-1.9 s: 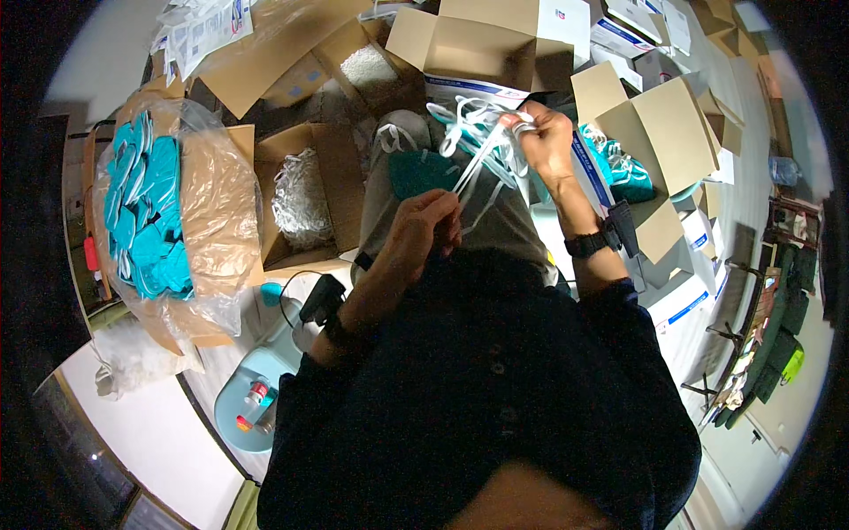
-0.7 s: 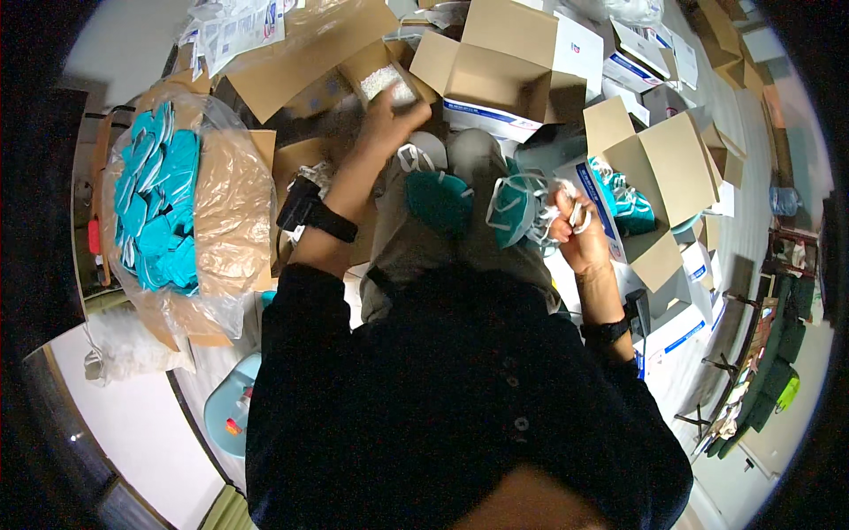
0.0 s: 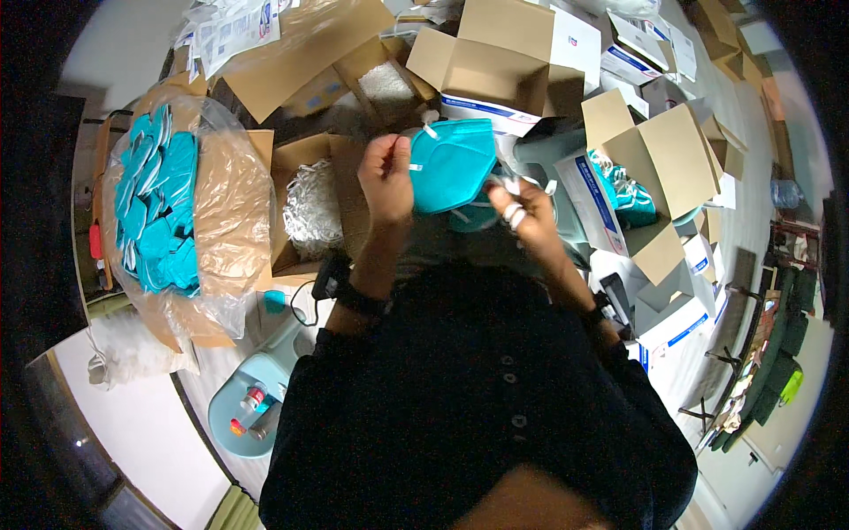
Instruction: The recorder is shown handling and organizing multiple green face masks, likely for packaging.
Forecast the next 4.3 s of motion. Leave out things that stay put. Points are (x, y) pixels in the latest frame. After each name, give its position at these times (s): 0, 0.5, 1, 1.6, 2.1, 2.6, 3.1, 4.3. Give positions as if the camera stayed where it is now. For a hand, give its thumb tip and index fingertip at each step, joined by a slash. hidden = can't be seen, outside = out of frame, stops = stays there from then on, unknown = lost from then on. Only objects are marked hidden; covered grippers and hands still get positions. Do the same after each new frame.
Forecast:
bunch of teal face masks with white straps: (478, 215) (536, 231) (496, 210) (524, 175) (536, 138) (476, 225) (451, 183) (436, 189)
teal face mask: (451, 164) (508, 176) (517, 156) (532, 161) hidden hidden hidden hidden
left hand: (406, 140)/(407, 141) (469, 170)/(466, 151) (498, 193)/(495, 188) (428, 165)/(443, 193) (479, 178)/(478, 200) (478, 193)/(477, 212) (426, 227)/(423, 248) (390, 239)/(402, 252)
right hand: (496, 191)/(491, 190) (527, 163)/(520, 161) (535, 147)/(528, 155) (556, 146)/(553, 154) (504, 138)/(493, 143) (483, 195)/(489, 202) (463, 172)/(490, 176) (465, 181)/(459, 183)

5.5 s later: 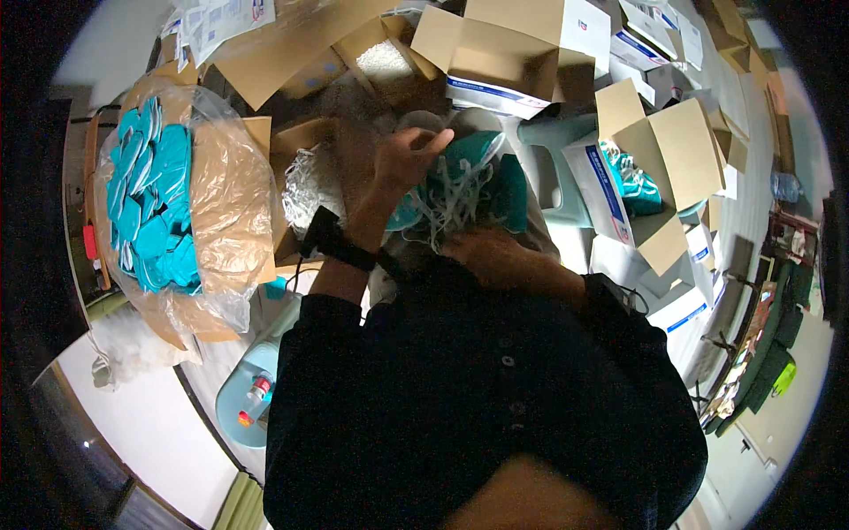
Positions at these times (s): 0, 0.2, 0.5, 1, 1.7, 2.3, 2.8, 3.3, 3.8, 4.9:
bunch of teal face masks with white straps: (464, 185) (479, 182) (492, 188) (452, 182) (471, 187) (459, 202) (450, 205) (464, 205) (455, 205) (455, 205)
teal face mask: hidden hidden hidden hidden (505, 188) (505, 188) (496, 200) (542, 106) (483, 112) (446, 130)
left hand: (444, 137)/(434, 140) (478, 141)/(465, 135) (500, 170)/(493, 147) (532, 221)/(531, 205) (463, 169)/(451, 136) (451, 202)/(448, 191) (447, 208)/(443, 198) (467, 210)/(456, 191) (494, 158)/(467, 129) (441, 137)/(433, 115)
right hand: (469, 261)/(447, 247) (464, 262)/(447, 249) (460, 265)/(447, 254) (462, 273)/(452, 265) (534, 218)/(529, 221) (508, 210)/(509, 202) (498, 210)/(502, 205) (557, 128)/(559, 128) (513, 111)/(506, 105) (481, 172)/(473, 163)

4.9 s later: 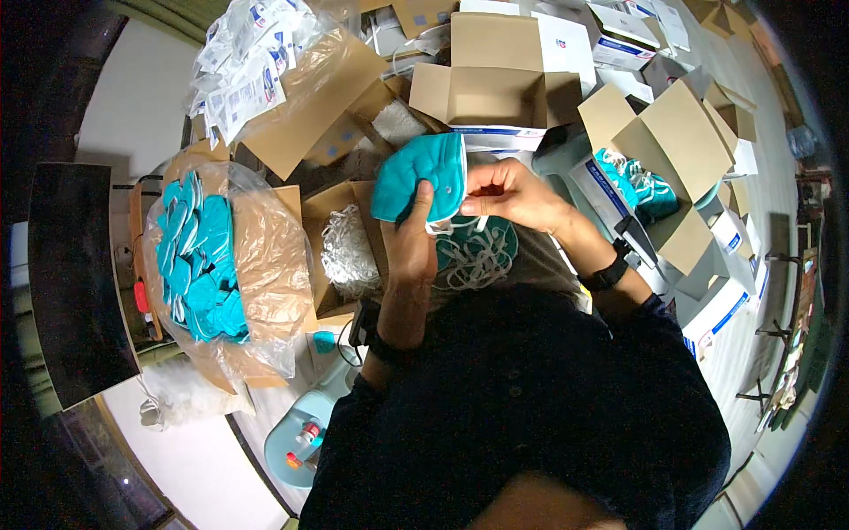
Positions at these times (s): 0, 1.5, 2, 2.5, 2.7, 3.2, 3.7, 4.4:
teal face mask: (419, 178) (435, 214) (425, 218) (364, 275) (402, 295) (383, 293) (453, 276) (442, 287)
teal face mask: hidden hidden hidden (481, 217) (481, 217) (432, 199) (426, 192) (424, 202)
left hand: (425, 184)/(419, 166) (439, 198)/(440, 193) (409, 170)/(411, 193) (369, 231)/(365, 227) (410, 260)/(402, 252) (400, 224)/(387, 197) (436, 216)/(432, 205) (443, 223)/(435, 217)
right hand: (464, 208)/(456, 202) (462, 217)/(470, 224) (455, 221)/(465, 218) (534, 219)/(538, 217) (510, 224)/(512, 219) (452, 196)/(447, 192) (445, 209)/(437, 198) (461, 214)/(470, 222)

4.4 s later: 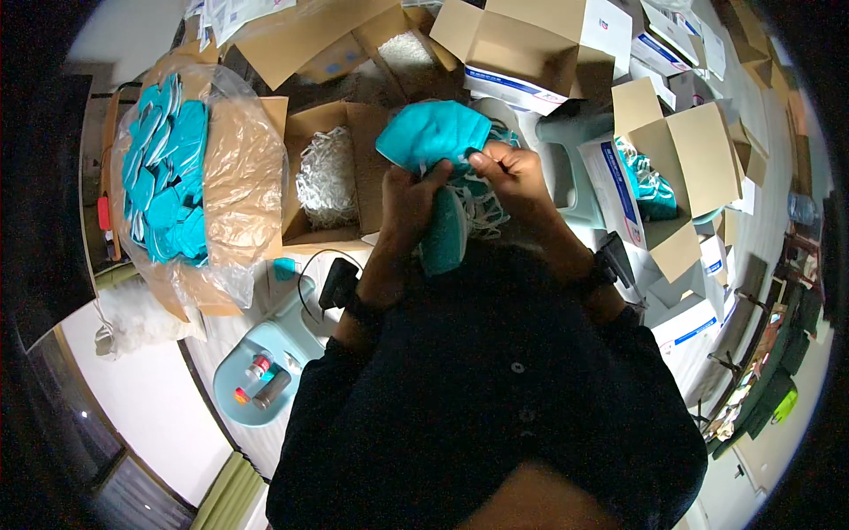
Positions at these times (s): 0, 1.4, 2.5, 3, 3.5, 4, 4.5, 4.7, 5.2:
teal face mask: (443, 233) (391, 265) (323, 190) (427, 213) (435, 233) (462, 250) (469, 250) (473, 259) (454, 264)
teal face mask: (432, 135) (441, 178) hidden hidden hidden hidden hidden hidden hidden
teal face mask: hidden hidden (477, 158) (477, 158) (471, 154) (459, 153) (453, 156) (459, 159) (436, 173)
left hand: (453, 162)/(444, 154) (442, 188)/(457, 136) (309, 142)/(310, 154) (457, 162)/(454, 151) (461, 177)/(458, 172) (478, 185)/(475, 173) (469, 185)/(461, 192) (475, 191)/(462, 204) (454, 201)/(439, 210)
right hand: (474, 158)/(479, 169) (462, 185)/(458, 174) (491, 261)/(498, 275) (500, 250)/(498, 244) (504, 158)/(507, 155) (502, 167)/(504, 163) (486, 177)/(483, 174) (495, 163)/(487, 166) (477, 179)/(476, 169)

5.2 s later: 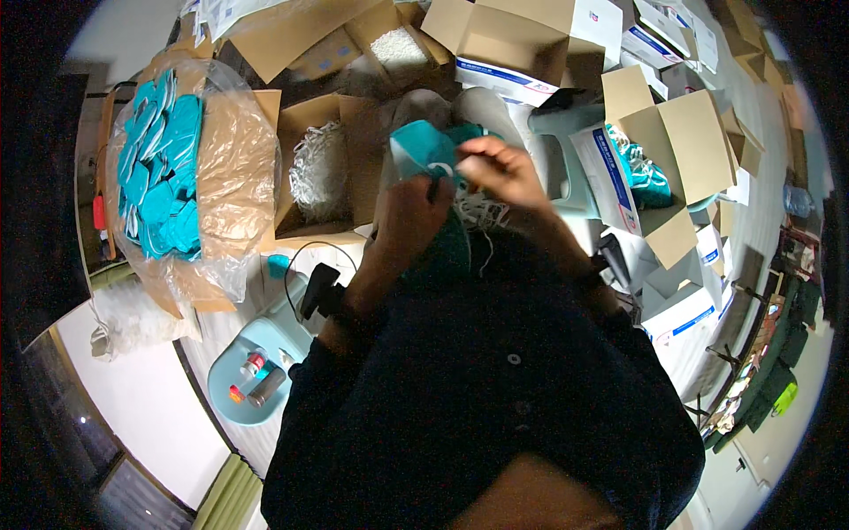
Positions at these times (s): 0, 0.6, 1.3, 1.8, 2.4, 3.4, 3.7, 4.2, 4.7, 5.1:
teal face mask: (446, 249) (431, 247) (409, 243) (402, 210) (412, 223) hidden hidden hidden hidden hidden
teal face mask: (424, 151) (456, 179) (421, 139) (415, 106) (410, 121) (413, 135) (330, 123) hidden hidden hidden
teal face mask: hidden hidden hidden (478, 135) (478, 135) (478, 135) (478, 135) (471, 156) (446, 135) (440, 152)
stack of teal face masks: hidden hidden hidden hidden hidden (403, 169) (333, 145) (372, 202) (437, 223) (436, 245)
left hand: (445, 185)/(430, 196) (435, 205)/(424, 217) (415, 166)/(419, 185) (417, 156)/(402, 128) (418, 161)/(410, 146) (377, 121)/(378, 123) (300, 124)/(307, 125) (369, 140)/(368, 159) (450, 167)/(448, 165) (440, 177)/(434, 159)
right hand: (467, 162)/(466, 153) (532, 133)/(527, 131) (473, 145)/(461, 155) (454, 152)/(459, 150) (428, 127)/(431, 120) (445, 188)/(444, 183) (459, 242)/(455, 237) (505, 170)/(513, 152) (488, 157)/(494, 147) (509, 136)/(507, 136)

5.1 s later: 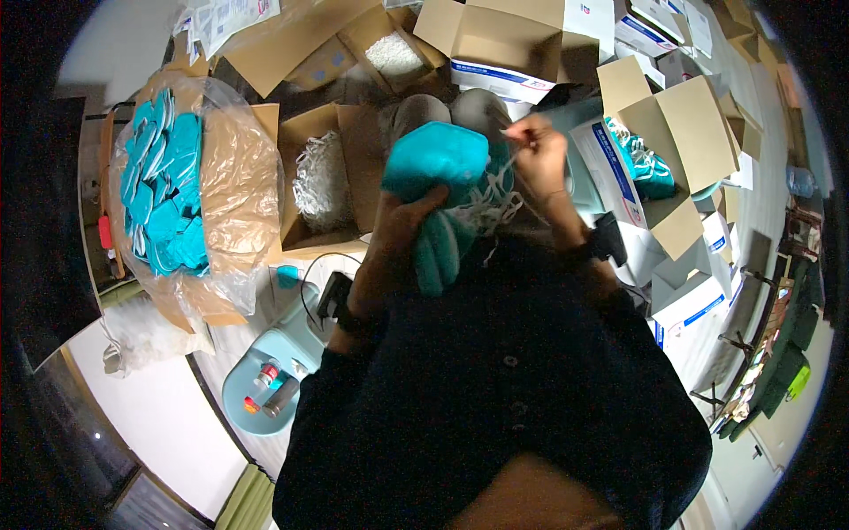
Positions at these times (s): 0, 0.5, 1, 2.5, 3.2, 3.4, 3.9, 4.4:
teal face mask: hidden hidden hidden (478, 173) (462, 118) (443, 132) (452, 156) (418, 178)
stack of teal face masks: (440, 252) (413, 257) (451, 247) (357, 200) (420, 226) (450, 233) (421, 259) (393, 279)
left hand: (441, 184)/(434, 166) (424, 192)/(422, 174) (442, 178)/(437, 164) (337, 145)/(349, 144) (433, 147)/(424, 134) (447, 155)/(437, 134) (457, 172)/(454, 151) (426, 204)/(422, 181)
right hand: (508, 137)/(507, 137) (480, 157)/(473, 159) (464, 159)/(448, 149) (502, 172)/(509, 165) (503, 120)/(498, 120) (483, 131)/(468, 141) (481, 173)/(472, 164) (512, 133)/(512, 132)

